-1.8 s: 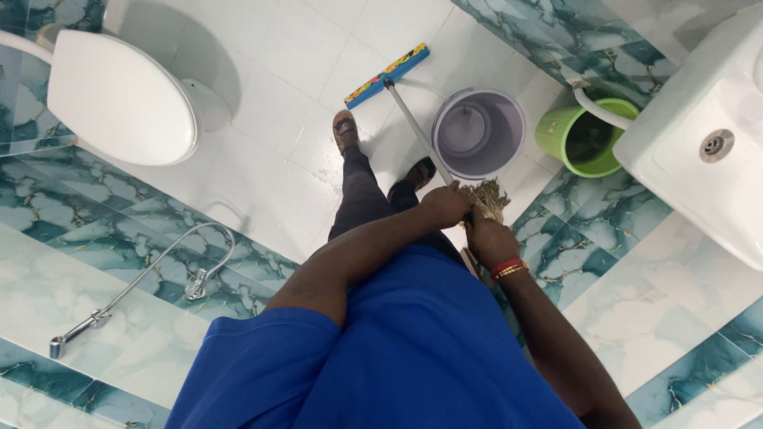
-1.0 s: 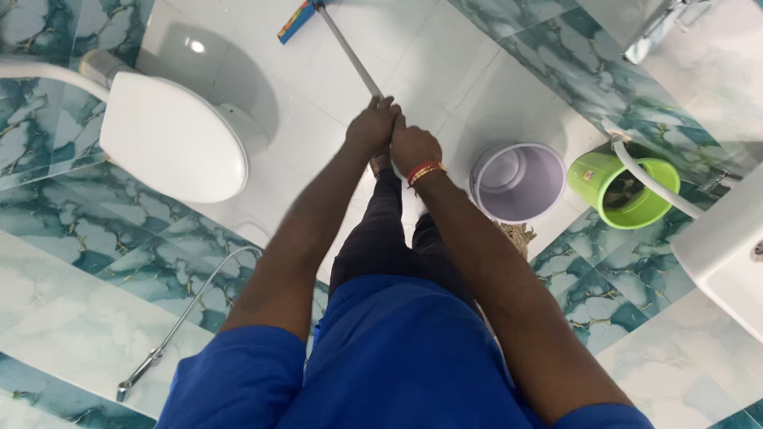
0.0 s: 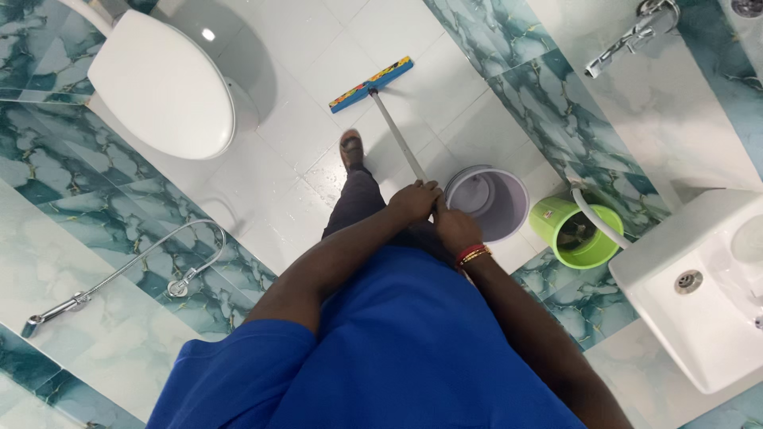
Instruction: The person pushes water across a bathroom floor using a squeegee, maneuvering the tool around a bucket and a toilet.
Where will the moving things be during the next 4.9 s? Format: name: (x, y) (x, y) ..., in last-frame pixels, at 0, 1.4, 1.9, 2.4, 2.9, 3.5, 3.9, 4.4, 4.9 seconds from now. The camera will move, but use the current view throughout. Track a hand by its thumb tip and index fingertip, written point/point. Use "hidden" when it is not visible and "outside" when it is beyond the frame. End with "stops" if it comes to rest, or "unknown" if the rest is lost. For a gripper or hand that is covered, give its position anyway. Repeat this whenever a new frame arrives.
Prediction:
blue floor squeegee with grey handle: (391, 122) (341, 21) (392, 48) outside outside outside outside outside outside
left hand: (431, 210)/(438, 195) (410, 151)/(416, 134) (447, 155)/(455, 141) (411, 79)/(418, 64) outside (418, 58)/(422, 36) (423, 95)/(428, 73) (376, 13)/outside outside
right hand: (435, 212)/(441, 201) (406, 141)/(414, 123) (452, 147)/(456, 133) (410, 64)/(418, 53) outside (410, 38)/(413, 16) (416, 77)/(421, 60) outside outside

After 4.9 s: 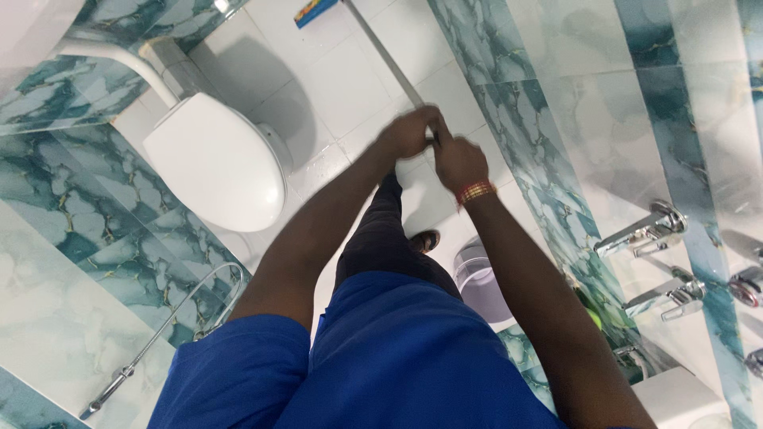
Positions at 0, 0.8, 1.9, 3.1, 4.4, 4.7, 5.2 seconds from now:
blue floor squeegee with grey handle: (372, 36) (447, 240) (339, 73) (401, 158) (434, 228) (441, 220) (403, 89)
left hand: (436, 144)/(439, 125) (473, 326)/(483, 311) (372, 159)/(378, 149) (415, 261)/(414, 262) (421, 318)/(430, 313) (428, 318)/(436, 310) (409, 186)/(417, 179)
right hand: (435, 145)/(438, 121) (478, 346)/(484, 326) (369, 164)/(378, 148) (413, 275)/(423, 256) (424, 332)/(434, 316) (432, 329)/(443, 312) (413, 201)/(418, 182)

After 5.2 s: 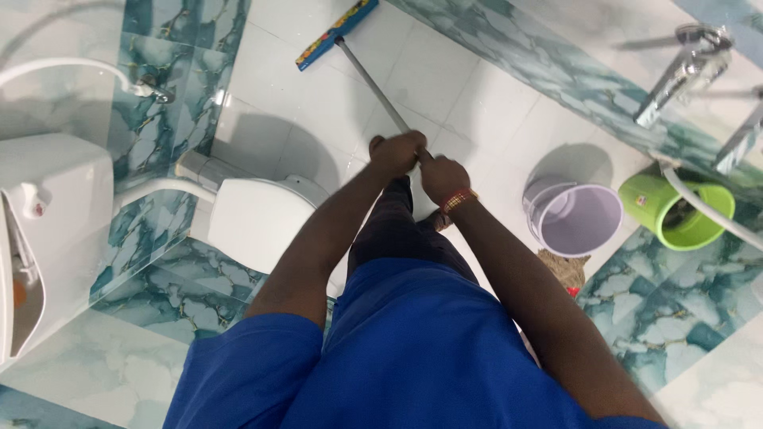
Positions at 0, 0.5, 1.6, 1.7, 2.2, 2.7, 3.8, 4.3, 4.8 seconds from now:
blue floor squeegee with grey handle: (364, 74) (344, 135) (406, 303) (402, 318) (424, 394) (463, 426) outside outside (472, 422)
left hand: (418, 157)/(422, 146) (429, 183)/(431, 162) (469, 323)/(452, 298) (464, 343)/(442, 316) outside/(448, 401) outside outside outside outside
right hand: (425, 168)/(422, 148) (427, 193)/(421, 174) (457, 346)/(454, 335) (443, 366)/(443, 351) outside outside outside outside outside

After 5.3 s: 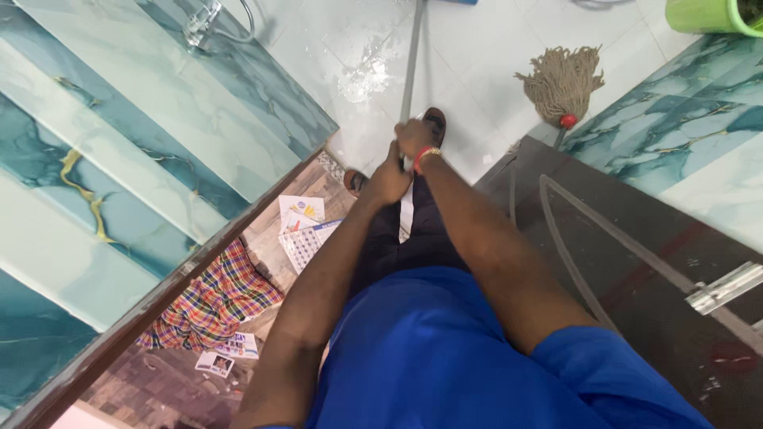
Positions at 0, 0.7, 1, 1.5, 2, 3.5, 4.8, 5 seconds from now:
blue floor squeegee with grey handle: (414, 50) (341, 154) (348, 97) (371, 8) (346, 123) (335, 51) (336, 37) (366, 84)
left hand: (412, 169)/(392, 135) (332, 272)/(324, 243) (364, 225)/(346, 200) (395, 96)/(371, 83) (350, 258)/(330, 225) (381, 201)/(355, 176) (360, 167)/(337, 134) (351, 236)/(340, 201)
right hand: (396, 123)/(406, 136) (328, 233)/(331, 231) (347, 189)/(361, 186) (374, 67)/(385, 72) (336, 219)/(344, 216) (357, 166)/(369, 156) (346, 132)/(367, 122) (348, 192)/(357, 185)

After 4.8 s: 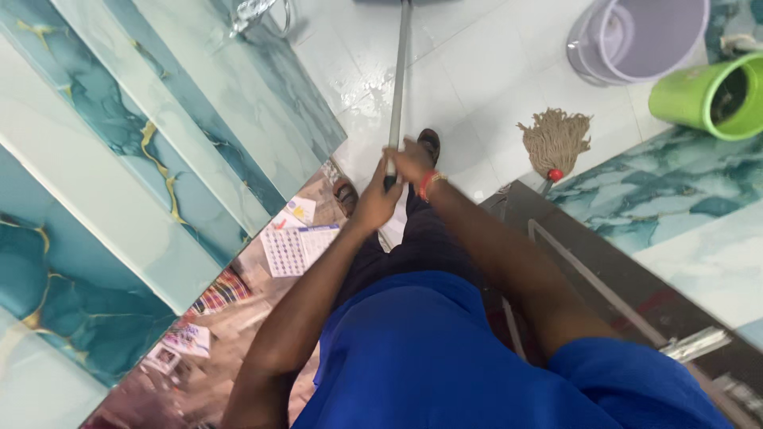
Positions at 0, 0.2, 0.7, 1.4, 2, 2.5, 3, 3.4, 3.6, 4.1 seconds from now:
blue floor squeegee with grey handle: (401, 60) (420, 109) (400, 168) (502, 59) (480, 131) outside outside (511, 143) (508, 183) (517, 146)
left hand: (401, 183)/(383, 148) (379, 247)/(372, 211) (365, 274)/(357, 239) (477, 170)/(468, 153) (468, 240)/(477, 231) (463, 121)/(474, 113) (483, 109)/(496, 107) (465, 246)/(478, 243) (458, 271)/(469, 270) (468, 246)/(471, 244)
right hand: (385, 147)/(403, 141) (375, 204)/(382, 197) (365, 236)/(360, 239) (468, 143)/(462, 147) (468, 244)/(469, 234) (466, 123)/(478, 108) (495, 107)/(488, 106) (482, 259)/(487, 245) (475, 287)/(477, 275) (482, 257)/(484, 247)

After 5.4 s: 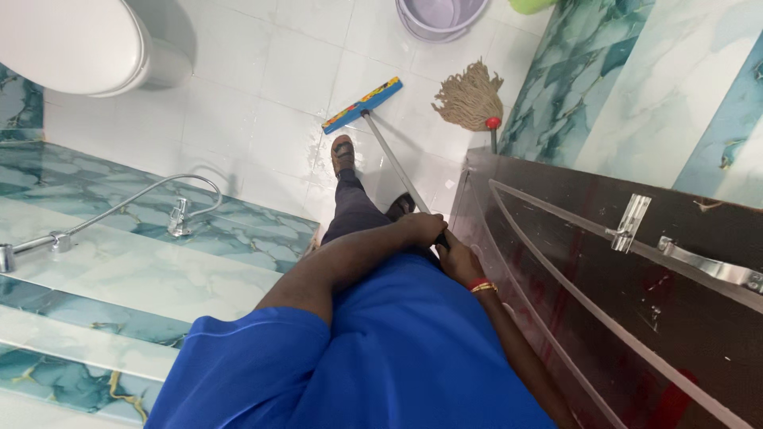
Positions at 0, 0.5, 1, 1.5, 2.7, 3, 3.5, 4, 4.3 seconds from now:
blue floor squeegee with grey handle: (383, 143) (371, 120) outside (347, 42) outside outside (326, 44) (327, 81) (311, 75)
left hand: (435, 242)/(440, 234) (429, 214)/(432, 210) (338, 67)/(343, 62) (414, 145)/(425, 134) (390, 65)/(395, 50) (348, 4)/outside (418, 128)/(415, 109) (415, 143)/(411, 123) (410, 153)/(412, 136)
right hand: (439, 247)/(443, 230) (428, 221)/(432, 208) (335, 70)/(341, 56) (418, 132)/(420, 116) (384, 46)/(388, 36) outside (411, 113)/(410, 100) (404, 139)/(417, 138) (407, 148)/(405, 129)

